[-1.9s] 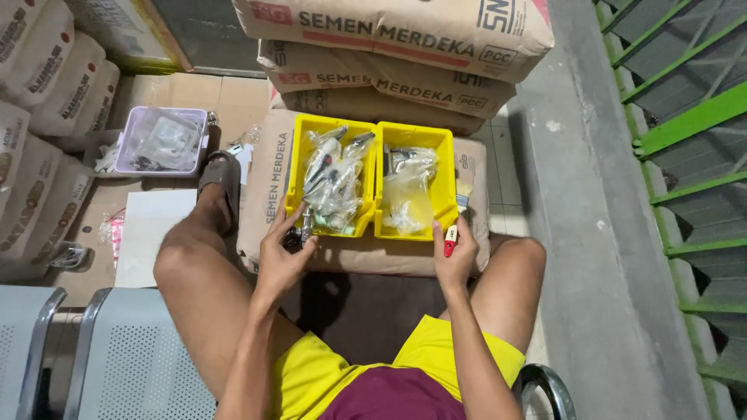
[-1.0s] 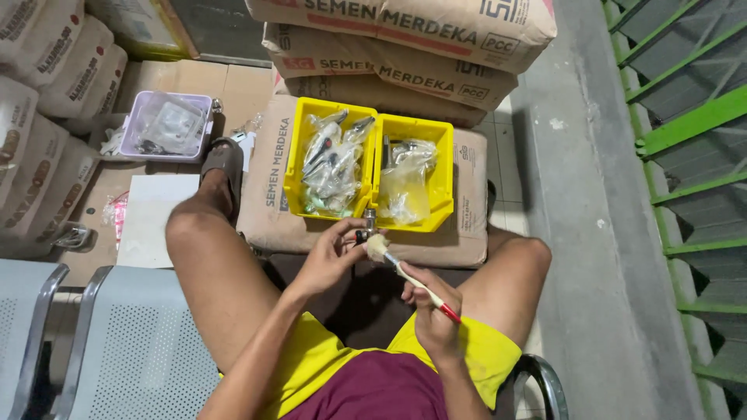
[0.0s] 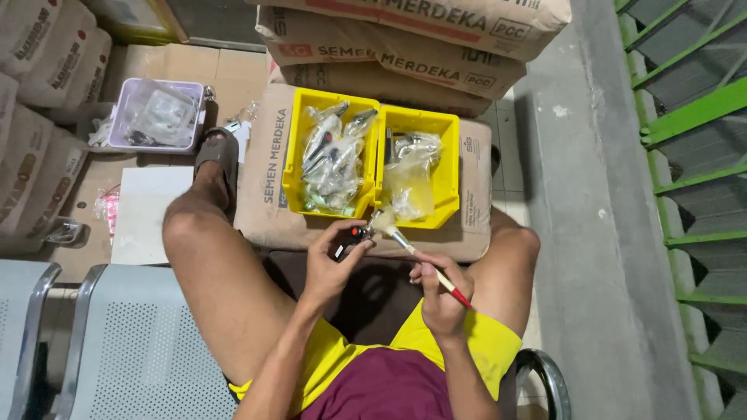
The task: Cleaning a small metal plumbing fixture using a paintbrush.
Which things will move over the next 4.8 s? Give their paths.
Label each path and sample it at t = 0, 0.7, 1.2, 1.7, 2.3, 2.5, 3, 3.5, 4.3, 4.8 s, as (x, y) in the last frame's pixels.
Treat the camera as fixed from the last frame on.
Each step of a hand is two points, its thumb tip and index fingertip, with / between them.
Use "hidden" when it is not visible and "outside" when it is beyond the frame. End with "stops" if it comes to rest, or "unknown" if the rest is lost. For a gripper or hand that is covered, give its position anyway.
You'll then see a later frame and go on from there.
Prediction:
small metal faucet with black lever: (356, 233) (357, 247) (361, 247) (329, 238) (299, 221) (298, 227) (299, 231) (299, 235) (371, 254) (361, 255)
paintbrush with red-tipped cream handle: (419, 257) (423, 262) (421, 273) (446, 278) (426, 252) (430, 257) (425, 261) (425, 257) (441, 277) (414, 273)
yellow bin full of wrapped faucets: (331, 153) (331, 153) (331, 153) (331, 153) (334, 151) (337, 160) (338, 165) stops
left hand: (370, 242)/(363, 219) (371, 253)/(363, 235) (371, 254)/(362, 236) (343, 242)/(327, 230) (322, 208)/(282, 209) (326, 215)/(285, 214) (329, 218)/(295, 217) (327, 223)/(295, 225) (373, 264)/(371, 247) (372, 261)/(369, 244)
right hand: (426, 262)/(416, 255) (426, 262)/(415, 258) (429, 276)/(415, 272) (459, 256)/(444, 268) (423, 224)/(432, 226) (426, 231)/(437, 231) (425, 231)/(422, 239) (427, 229)/(429, 235) (464, 290)/(445, 271) (425, 292)/(415, 281)

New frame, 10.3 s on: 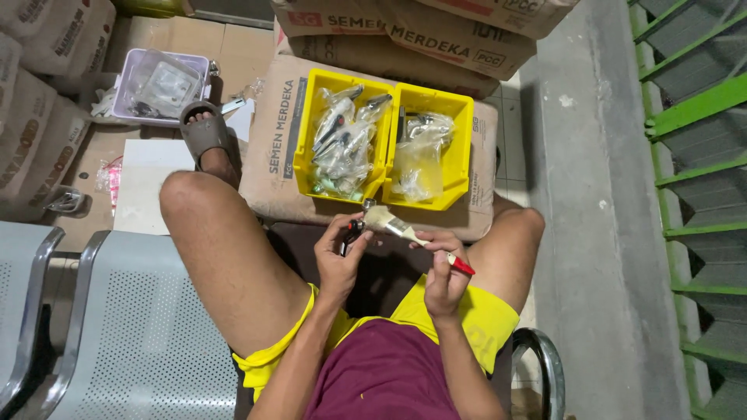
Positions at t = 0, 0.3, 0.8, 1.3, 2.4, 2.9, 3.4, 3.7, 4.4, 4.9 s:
left hand: (368, 232)/(360, 215) (368, 230)/(357, 210) (378, 236)/(363, 211) (376, 235)/(364, 214) (371, 233)/(370, 217) (369, 233)/(369, 210) (371, 235)/(373, 213) (373, 235)/(373, 212) (371, 233)/(370, 203) (357, 223)/(352, 209)
right hand: (442, 249)/(426, 251) (444, 247)/(427, 247) (448, 248)/(429, 250) (449, 247)/(432, 249) (447, 248)/(430, 243) (439, 246)/(424, 242) (443, 241)/(428, 239) (445, 242)/(430, 239) (444, 245)/(432, 241) (426, 258)/(414, 250)

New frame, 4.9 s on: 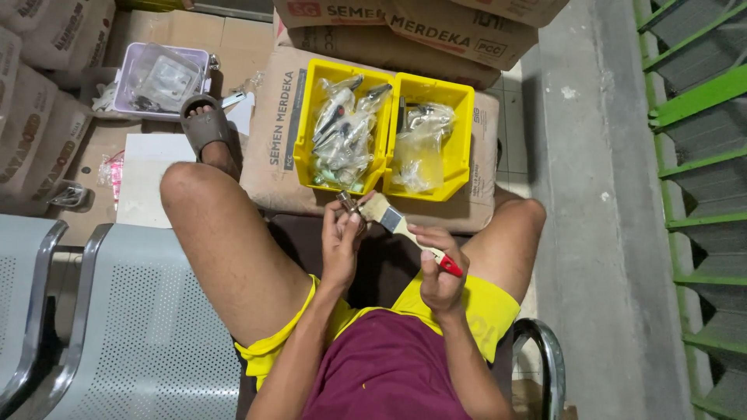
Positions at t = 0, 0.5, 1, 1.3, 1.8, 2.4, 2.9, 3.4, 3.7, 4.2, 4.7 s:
small metal faucet with black lever: (350, 207) (347, 208) (342, 207) (347, 209) (352, 209) (359, 215) (360, 213) (384, 208) (383, 205) (368, 211) (356, 212)
paintbrush with red-tipped cream handle: (411, 234) (396, 232) (398, 237) (402, 232) (415, 235) (426, 241) (416, 242) (437, 242) (421, 252) (426, 236) (415, 244)
left hand: (357, 215)/(352, 201) (353, 209)/(348, 196) (341, 212)/(341, 205) (352, 216)/(349, 208) (357, 216)/(353, 210) (364, 217)/(350, 214) (363, 219)/(350, 215) (372, 222)/(379, 188) (365, 224)/(379, 188) (353, 228)/(370, 192) (356, 229)/(359, 195)
right hand: (426, 248)/(414, 240) (409, 247)/(397, 239) (413, 246)/(400, 244) (416, 242)/(402, 238) (436, 244)/(422, 241) (449, 248)/(433, 246) (435, 244)/(422, 243) (461, 249)/(449, 242) (433, 257)/(425, 255) (443, 242)/(435, 241) (431, 252)/(423, 250)

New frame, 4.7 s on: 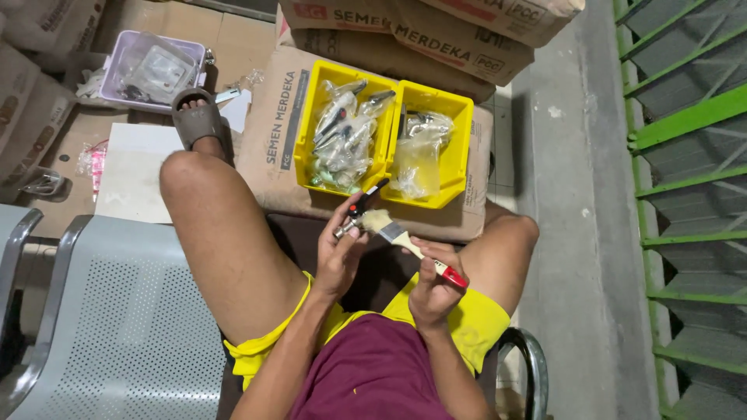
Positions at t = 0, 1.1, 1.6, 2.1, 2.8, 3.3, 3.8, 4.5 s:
small metal faucet with black lever: (355, 215) (360, 213) (370, 210) (364, 207) (377, 205) (373, 200) (379, 206) (370, 245)
paintbrush with red-tipped cream handle: (414, 249) (421, 247) (432, 242) (428, 242) (432, 243) (417, 247) (422, 244) (444, 243)
left hand: (355, 231)/(357, 197) (369, 231)/(363, 195) (371, 229)/(367, 203) (365, 224)/(360, 202) (373, 229)/(368, 194) (369, 233)/(365, 201) (373, 234)/(376, 203) (387, 249)/(389, 236)
right hand: (431, 257)/(422, 255) (436, 254)/(427, 252) (451, 250)/(440, 247) (446, 253)/(435, 248) (453, 255)/(441, 248) (435, 261)/(425, 254) (446, 254)/(433, 246) (478, 247)/(459, 243)

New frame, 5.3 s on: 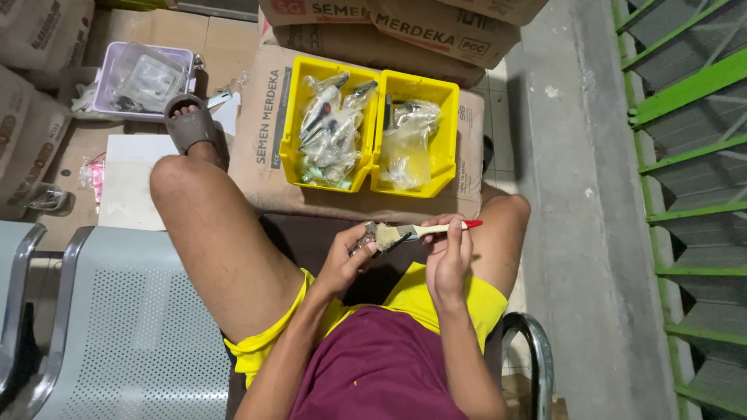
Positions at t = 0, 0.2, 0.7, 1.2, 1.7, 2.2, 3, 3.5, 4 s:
small metal faucet with black lever: (368, 237) (370, 237) (375, 249) (378, 253) (367, 213) (361, 208) (356, 209) (365, 173) (351, 174)
paintbrush with red-tipped cream handle: (427, 230) (430, 231) (440, 240) (459, 244) (476, 236) (413, 240) (415, 234) (441, 198) (421, 202)
left hand: (375, 240)/(373, 250) (378, 243)/(378, 248) (387, 256)/(383, 256) (389, 261)/(382, 261) (362, 220)/(365, 219) (363, 219)/(363, 208) (362, 219)/(357, 203) (379, 188)/(368, 169) (359, 183)/(353, 163)
right hand: (459, 220)/(442, 224) (461, 220)/(444, 226) (467, 219)/(453, 229) (488, 224)/(474, 234) (517, 237)/(503, 238) (430, 244)/(418, 246) (434, 245)/(420, 238) (458, 203)/(451, 197) (436, 210)/(425, 201)

